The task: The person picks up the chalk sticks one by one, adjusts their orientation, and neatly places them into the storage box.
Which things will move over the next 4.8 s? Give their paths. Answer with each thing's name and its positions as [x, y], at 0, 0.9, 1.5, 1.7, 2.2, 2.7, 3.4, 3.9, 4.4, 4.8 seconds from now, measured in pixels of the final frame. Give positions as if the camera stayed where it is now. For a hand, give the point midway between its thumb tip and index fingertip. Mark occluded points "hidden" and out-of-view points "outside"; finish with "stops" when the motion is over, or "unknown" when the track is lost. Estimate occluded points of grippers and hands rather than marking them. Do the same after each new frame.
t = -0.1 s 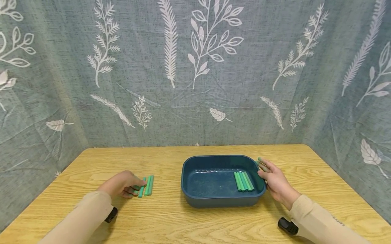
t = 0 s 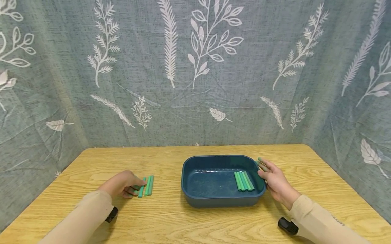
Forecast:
green chalk stick: [142, 188] [140, 187] [142, 179] [148, 176] [168, 169] [195, 165] [224, 166] [229, 175] [232, 179] [234, 181]
left hand: [137, 183] [135, 179] [137, 171] [144, 168] [164, 161] [189, 158] [218, 161] [223, 169] [225, 173] [224, 174]

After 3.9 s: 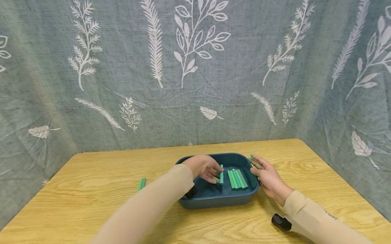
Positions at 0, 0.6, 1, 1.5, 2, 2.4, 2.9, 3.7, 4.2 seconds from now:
green chalk stick: [222, 174] [226, 178] [227, 180] stops
left hand: [215, 168] [218, 172] [217, 173] [215, 166] [200, 158] [180, 162] [159, 169] [128, 176] [131, 182]

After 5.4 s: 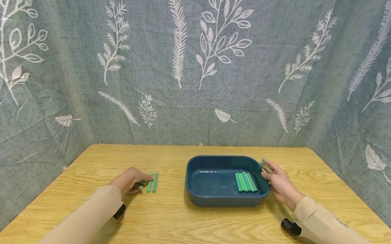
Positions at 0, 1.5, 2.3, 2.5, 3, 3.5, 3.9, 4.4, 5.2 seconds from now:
green chalk stick: [150, 183] [149, 178] [165, 166] [173, 162] [194, 155] [209, 152] [218, 154] [226, 165] [230, 181]
left hand: [145, 179] [147, 172] [161, 159] [168, 156] [188, 149] [202, 147] [211, 149] [220, 161] [220, 174]

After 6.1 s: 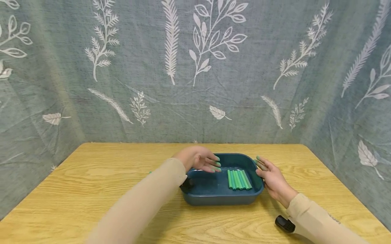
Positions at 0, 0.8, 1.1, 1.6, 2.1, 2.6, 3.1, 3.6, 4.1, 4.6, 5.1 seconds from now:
green chalk stick: [149, 182] [149, 182] [149, 182] [149, 182] [149, 182] [148, 182] [148, 182] [148, 182] [148, 178] [155, 169] [169, 159]
left hand: [211, 159] [177, 155] [166, 159] [150, 167] [144, 174] [145, 178] [143, 180] [143, 179] [143, 174] [150, 165] [163, 154]

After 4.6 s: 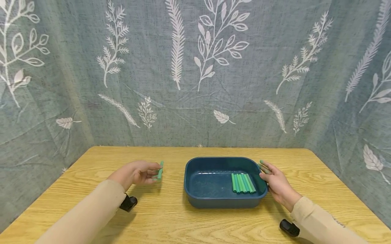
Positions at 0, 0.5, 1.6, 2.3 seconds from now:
green chalk stick: [161, 171] [174, 161] [221, 161] hidden
left hand: [156, 166] [168, 155] [214, 157] unknown

